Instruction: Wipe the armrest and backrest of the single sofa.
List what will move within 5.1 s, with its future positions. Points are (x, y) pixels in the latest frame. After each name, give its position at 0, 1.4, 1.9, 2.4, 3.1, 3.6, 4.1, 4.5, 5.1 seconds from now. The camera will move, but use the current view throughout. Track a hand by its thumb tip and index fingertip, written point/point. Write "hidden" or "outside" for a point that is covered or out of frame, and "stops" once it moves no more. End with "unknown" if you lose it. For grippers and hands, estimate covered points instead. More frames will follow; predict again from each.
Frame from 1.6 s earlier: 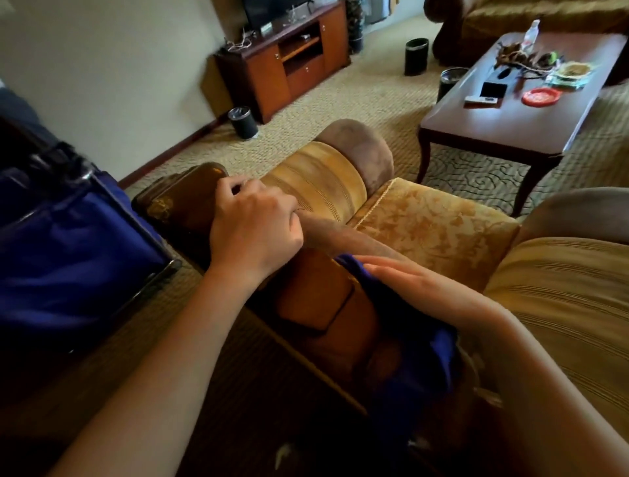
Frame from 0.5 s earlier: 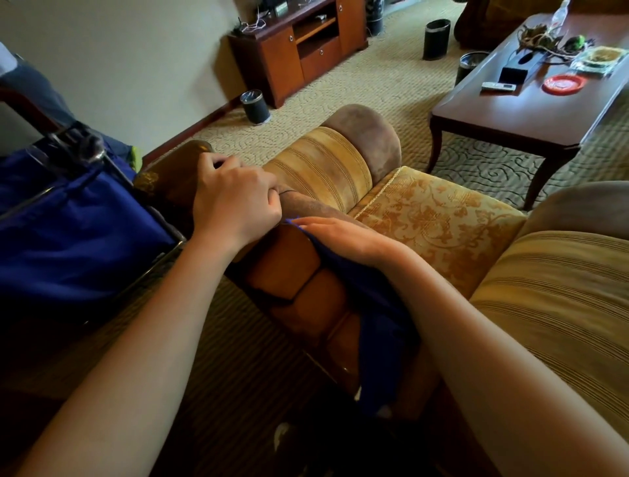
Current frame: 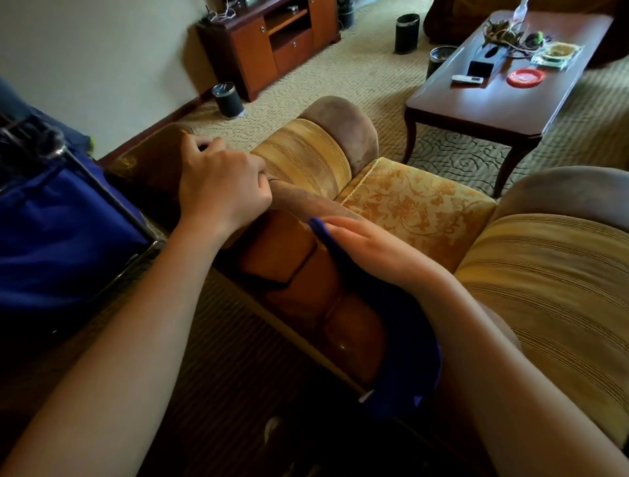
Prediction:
blue cleaning cloth: (401, 329) (297, 311) (274, 331) (309, 333) (450, 444) (493, 422) (278, 266) (264, 246) (206, 224)
left hand: (256, 164)/(254, 175) (280, 178)/(296, 176) (278, 176)/(300, 179) (281, 184)/(293, 188) (385, 394)/(410, 341) (363, 340)/(388, 306) (156, 179)/(182, 151) (103, 108)/(132, 107) (134, 100)/(143, 98)
right hand: (319, 222)/(302, 218) (259, 347)/(286, 334) (238, 336)/(244, 309) (304, 390)/(317, 402) outside (446, 407)/(446, 357) (211, 245)/(219, 199) (202, 171)/(199, 147) (169, 114)/(168, 100)

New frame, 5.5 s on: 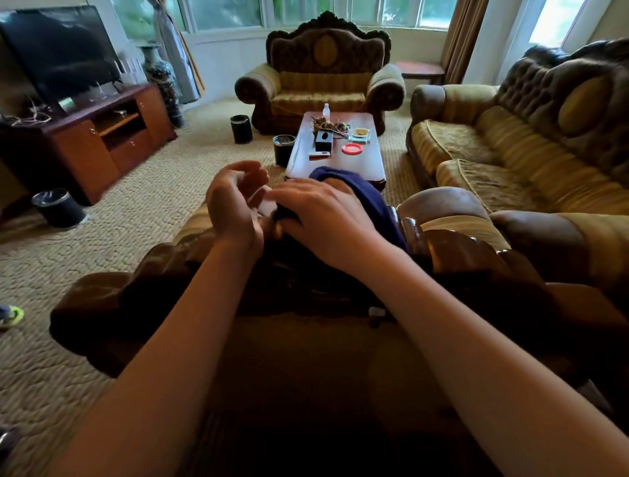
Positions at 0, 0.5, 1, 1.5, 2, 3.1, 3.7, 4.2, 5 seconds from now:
blue cleaning cloth: (362, 202) (330, 234) (309, 220) (355, 282) (332, 277) (337, 313) (444, 310) (356, 210) (366, 310)
left hand: (244, 181)/(258, 167) (180, 190)/(195, 175) (181, 190)/(201, 182) (207, 194)/(230, 193) (270, 196)/(290, 201) (260, 202)/(285, 211) (318, 186)/(325, 192) (294, 158)/(306, 162) (312, 173)/(317, 191)
right hand: (275, 212)/(260, 186) (209, 245)/(210, 241) (225, 228)/(252, 227) (334, 306)/(301, 292) (293, 308)/(283, 286) (367, 302)/(333, 326) (422, 314)/(411, 293) (359, 203)/(355, 159) (379, 300)/(379, 288)

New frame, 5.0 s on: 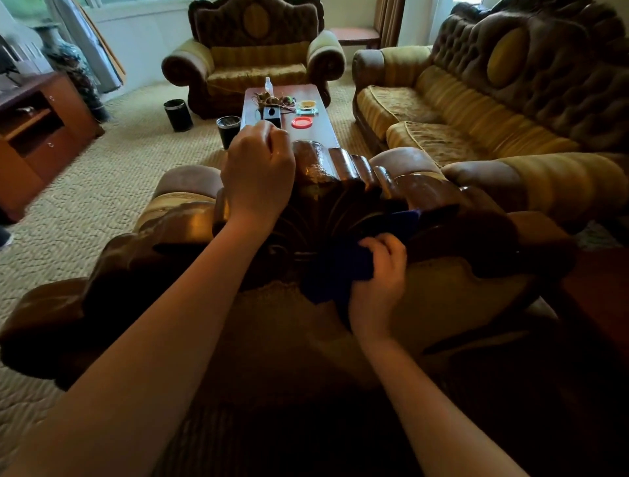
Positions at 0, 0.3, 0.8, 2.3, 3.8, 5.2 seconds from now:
blue cleaning cloth: (349, 264) (355, 261) (272, 240) (338, 173) (310, 160) (327, 119)
left hand: (273, 129)/(280, 150) (271, 133)/(277, 153) (256, 133)/(277, 147) (274, 147)/(274, 150) (248, 125)/(225, 140) (186, 149)/(204, 137)
right hand: (361, 251)/(358, 241) (364, 254)/(355, 236) (247, 264)/(238, 243) (297, 145)/(299, 157) (290, 160)/(293, 171) (321, 144)/(334, 165)

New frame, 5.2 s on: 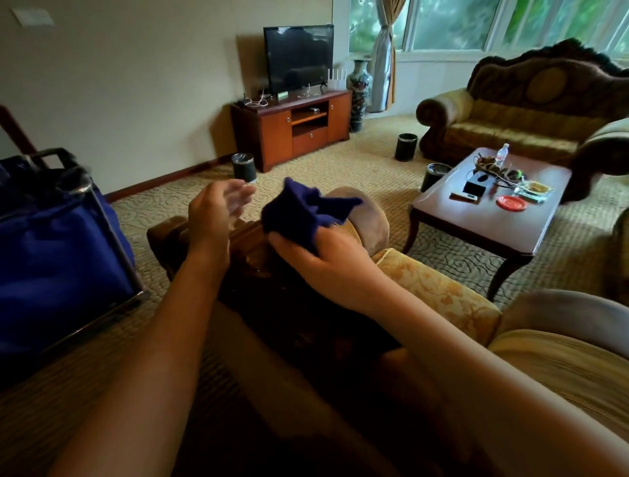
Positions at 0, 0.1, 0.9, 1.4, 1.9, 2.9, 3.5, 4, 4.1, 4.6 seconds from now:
blue cleaning cloth: (305, 216) (257, 217) (276, 228) (255, 231) (241, 230) (270, 221) (275, 244) (269, 237) (266, 232) (284, 250)
left hand: (225, 183)/(247, 181) (213, 175)/(244, 177) (209, 225)/(220, 210) (195, 216)/(193, 215) (193, 212)/(200, 210) (238, 208)/(246, 219) (243, 205)/(251, 211) (234, 192)/(250, 197) (231, 194)/(245, 199) (227, 196)/(239, 202)
right hand: (271, 234)/(288, 259) (218, 242)/(247, 256) (202, 264)/(228, 230) (173, 243)/(211, 210) (165, 225)/(202, 217) (244, 202)/(268, 216) (269, 208)/(298, 222) (245, 209)/(271, 217) (229, 206)/(254, 215) (274, 228)/(298, 240)

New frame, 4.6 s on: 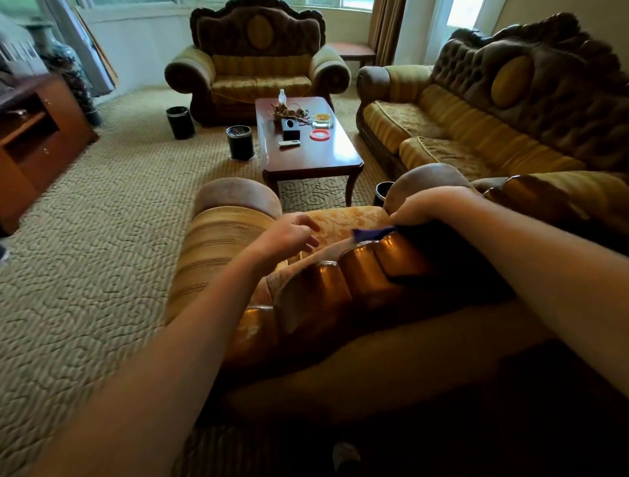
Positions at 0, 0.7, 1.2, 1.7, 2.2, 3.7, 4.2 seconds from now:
blue cleaning cloth: (413, 236) (383, 226) (470, 305) (381, 333) (407, 290) (471, 196) (367, 244)
left hand: (309, 231)/(321, 230) (325, 235)/(340, 227) (421, 279)/(413, 232) (414, 276)/(411, 229) (405, 281)/(405, 232) (347, 215)/(355, 218) (310, 243)/(321, 243)
right hand: (386, 226)/(399, 223) (320, 235)/(331, 234) (491, 301)/(516, 284) (369, 322)/(378, 313) (425, 273)/(432, 269) (400, 225)/(403, 216) (292, 251)/(302, 246)

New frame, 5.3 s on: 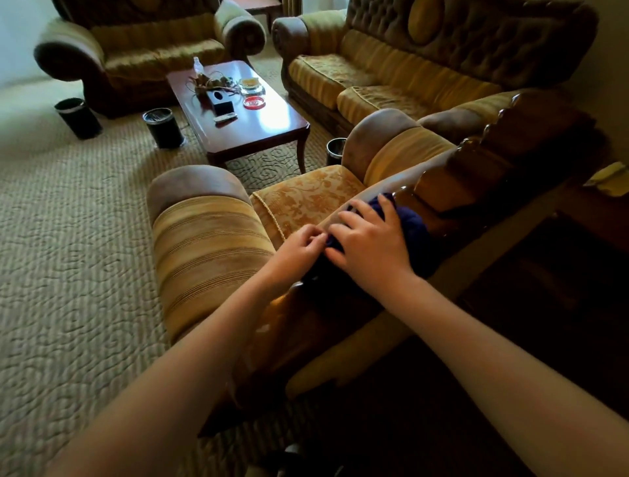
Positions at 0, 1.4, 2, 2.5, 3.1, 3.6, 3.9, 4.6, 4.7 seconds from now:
blue cleaning cloth: (398, 234) (301, 284) (247, 337) (251, 343) (238, 356) (254, 353) (261, 335) (305, 326) (301, 328)
left hand: (325, 236)/(329, 239) (215, 298)/(227, 305) (187, 325)/(195, 331) (200, 344)/(209, 350) (205, 357)/(212, 362) (224, 317)/(232, 329) (233, 284)/(258, 297) (276, 311)/(288, 284) (267, 321)/(281, 291)
right hand: (328, 246)/(337, 236) (238, 290)/(262, 282) (212, 375)/(221, 355) (214, 365)/(218, 356) (213, 394)/(219, 361) (220, 377)/(224, 353) (229, 332)/(236, 325) (280, 306)/(287, 291) (276, 315)/(283, 299)

